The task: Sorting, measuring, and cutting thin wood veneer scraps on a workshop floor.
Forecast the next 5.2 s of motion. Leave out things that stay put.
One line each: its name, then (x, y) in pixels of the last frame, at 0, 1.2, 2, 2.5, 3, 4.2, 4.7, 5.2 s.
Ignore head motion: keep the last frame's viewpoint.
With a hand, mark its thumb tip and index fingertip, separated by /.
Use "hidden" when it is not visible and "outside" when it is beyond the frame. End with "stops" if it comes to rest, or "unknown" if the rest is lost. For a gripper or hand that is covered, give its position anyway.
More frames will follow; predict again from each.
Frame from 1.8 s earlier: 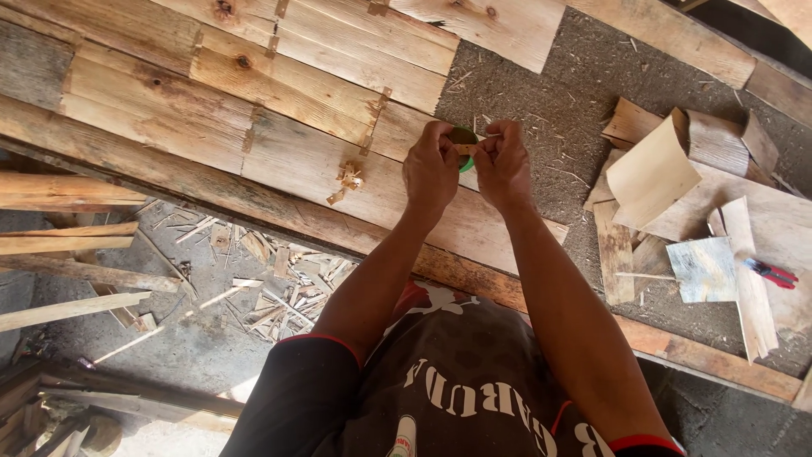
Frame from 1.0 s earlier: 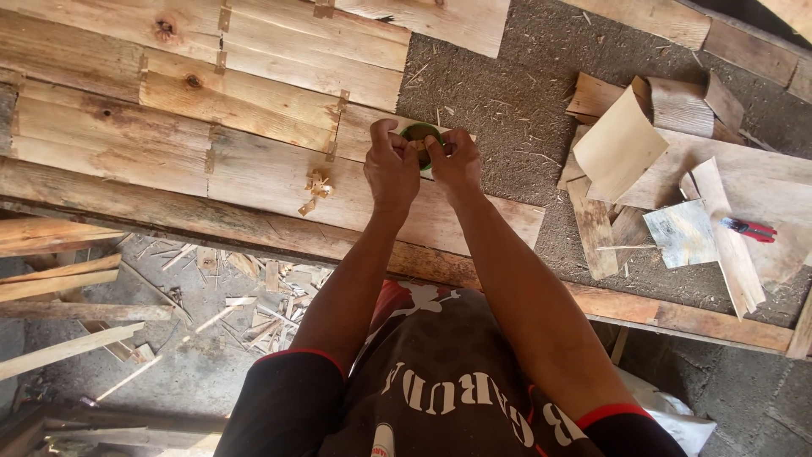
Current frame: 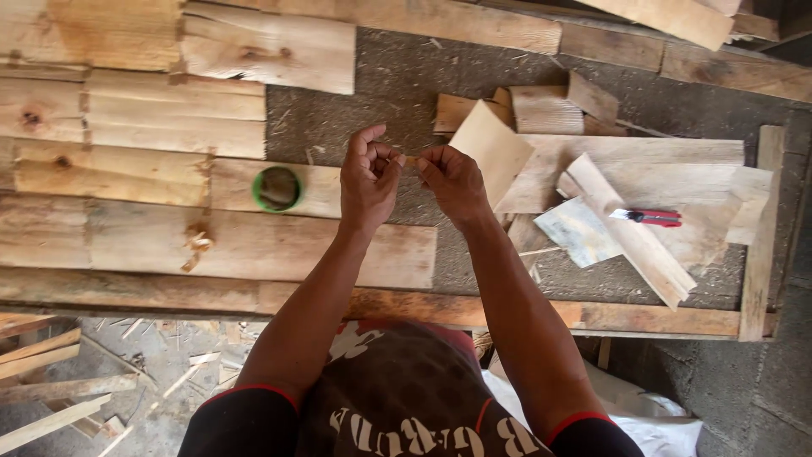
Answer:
small piece of brown tape: (410, 160) (541, 48) hidden hidden hidden hidden hidden hidden
left hand: (402, 159)/(384, 128) (547, 81)/(532, 43) (545, 77)/(531, 52) (545, 75)/(533, 49) (548, 77)/(548, 39) (463, 153)/(462, 147) (322, 295)/(322, 303) (184, 312)/(184, 305)
right hand: (418, 162)/(419, 165) (555, 35)/(560, 42) (537, 45)/(561, 54) (545, 57)/(570, 63) (544, 60)/(567, 60) (581, 78)/(582, 70) (392, 220)/(387, 216) (302, 299)/(292, 282)

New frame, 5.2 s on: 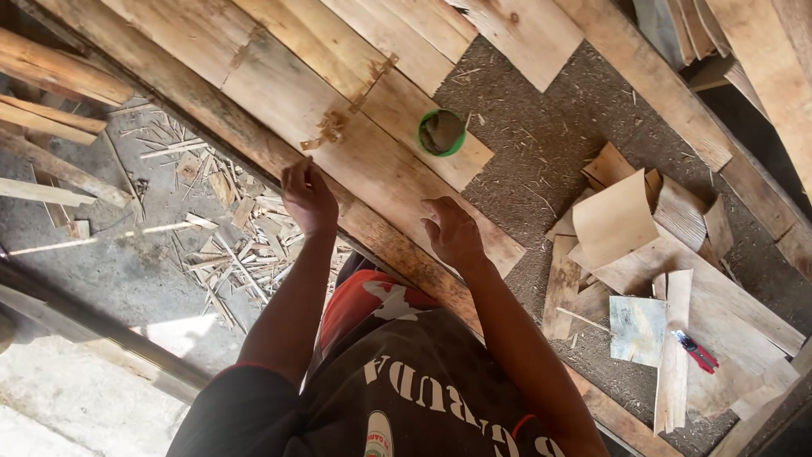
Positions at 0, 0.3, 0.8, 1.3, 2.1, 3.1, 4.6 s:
small piece of brown tape: hidden hidden hidden (435, 167) (453, 151) (469, 140) (463, 133)
left hand: (310, 163)/(312, 157) (305, 147)/(304, 137) (351, 161)/(353, 165) (418, 167)/(427, 159) (453, 152)/(446, 133) (468, 126)/(435, 110) (455, 127)/(445, 95)
right hand: (422, 222)/(423, 202) (413, 225)/(414, 208) (394, 189)/(392, 194) (444, 170)/(439, 169) (462, 154)/(458, 149) (474, 140)/(486, 132) (474, 128)/(491, 129)

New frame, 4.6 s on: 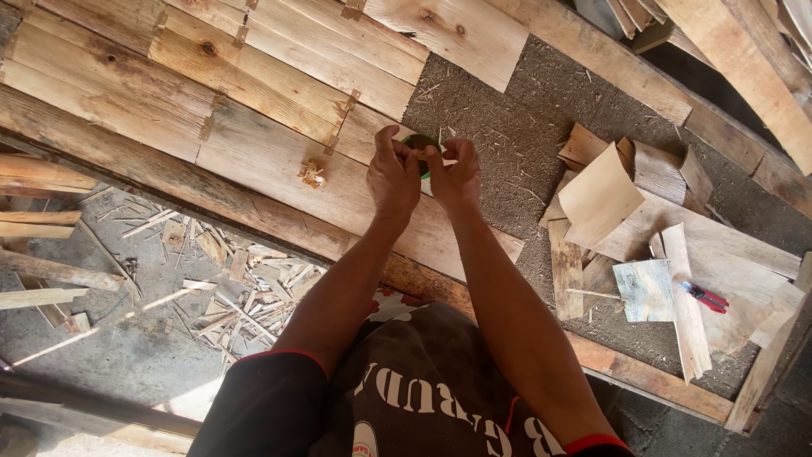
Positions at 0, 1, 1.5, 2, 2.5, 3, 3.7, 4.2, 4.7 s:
small piece of brown tape: (422, 155) (469, 158) (605, 190) (762, 180) (760, 147) hidden hidden hidden hidden
left hand: (413, 152)/(396, 125) (467, 154)/(455, 131) (573, 191)/(559, 174) stops
right hand: (432, 148)/(447, 144) (479, 156)/(468, 161) (608, 188)/(603, 188) (766, 183)/(763, 196) (769, 153)/(764, 156) (756, 158)/(751, 163) (764, 159)/(763, 162) unknown

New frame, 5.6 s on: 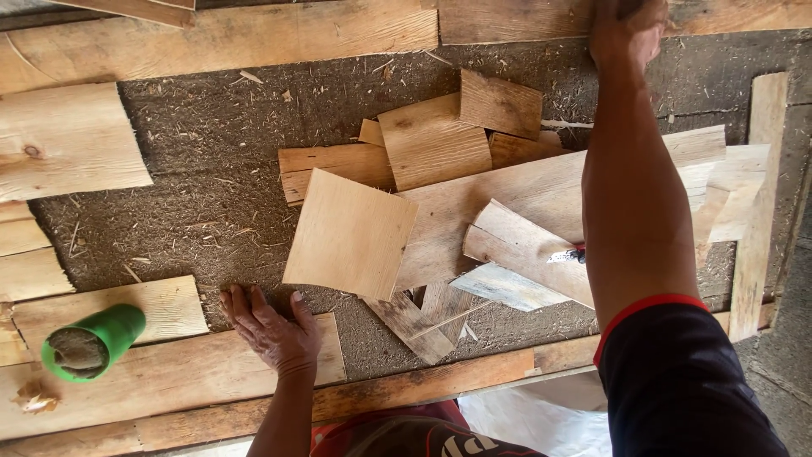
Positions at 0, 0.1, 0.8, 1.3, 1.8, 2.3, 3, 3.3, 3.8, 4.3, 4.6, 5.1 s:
left hand: (293, 292)/(253, 283) (294, 291)/(253, 282) (298, 291)/(259, 283) (299, 295)/(258, 285) (301, 297)/(259, 288) (299, 296)/(257, 286) (300, 292)/(258, 283) (298, 291)/(257, 284) (311, 299)/(260, 290) (286, 338)/(258, 306) (233, 415)/(210, 391) (171, 439)/(172, 439)
right hand: outside (627, 3)/outside (620, 35)/outside (629, 52)/outside (627, 70)/outside (622, 50)/outside (576, 77)/(579, 40) (471, 128)/(475, 79) (463, 198)/(483, 142) (363, 410)/(358, 390) (363, 401)/(356, 385) (385, 370)/(389, 356)

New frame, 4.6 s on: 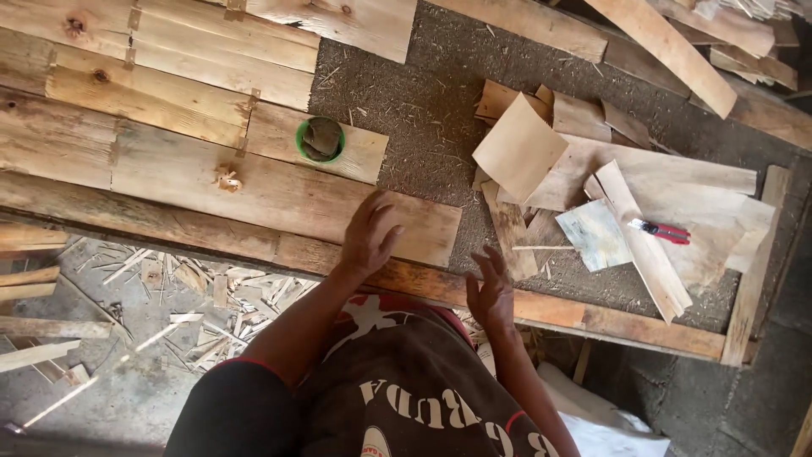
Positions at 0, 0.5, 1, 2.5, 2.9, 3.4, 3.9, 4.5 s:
green plastic cup with sponge: (320, 140) (320, 140) (320, 140) (309, 135) (238, 114) (175, 101) (184, 103) (184, 103)
narrow dark-stained veneer strip: (510, 232) (510, 232) (503, 214) (406, 233) (405, 215) (376, 161) (367, 148) (372, 155)
left hand: (400, 223)/(391, 199) (323, 243)/(317, 248) (299, 303)/(295, 308) (322, 151)/(281, 117) (253, 122)/(205, 98) (201, 112)/(141, 89) (205, 143)/(134, 125) (304, 241)/(294, 228)
right hand: (470, 273)/(473, 254) (483, 266)/(494, 250) (506, 257)/(542, 238) (391, 291)/(414, 267) (375, 271)/(401, 254) (341, 212)/(377, 212) (335, 197)/(380, 192) (508, 241)/(523, 238)

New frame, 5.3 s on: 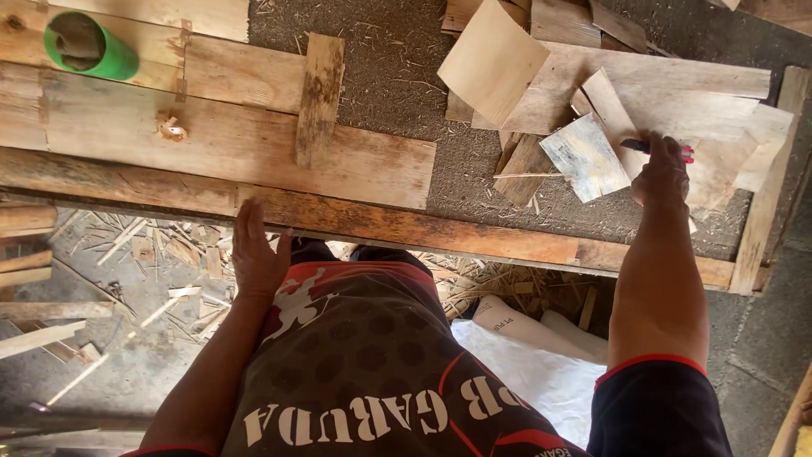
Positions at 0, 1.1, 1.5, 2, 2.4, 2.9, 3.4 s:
narrow dark-stained veneer strip: (320, 102) (316, 88) (312, 101) (311, 94) (315, 100) (306, 64) (310, 85)
red utility knife: (660, 149) (512, 189) (385, 228) (360, 237) (358, 240) (354, 250) (353, 247)
left hand: (288, 230)/(259, 199) (309, 166)/(313, 103) (310, 130)/(287, 81) (302, 130)/(267, 109) (301, 130)/(284, 118) (286, 106)/(280, 93) (289, 119)/(261, 93)
right hand: (648, 175)/(655, 135) (538, 187)/(538, 171) (414, 219)/(413, 208) (388, 224)/(387, 214) (385, 227)/(383, 219) (380, 224)/(377, 216) (379, 223)/(375, 216)

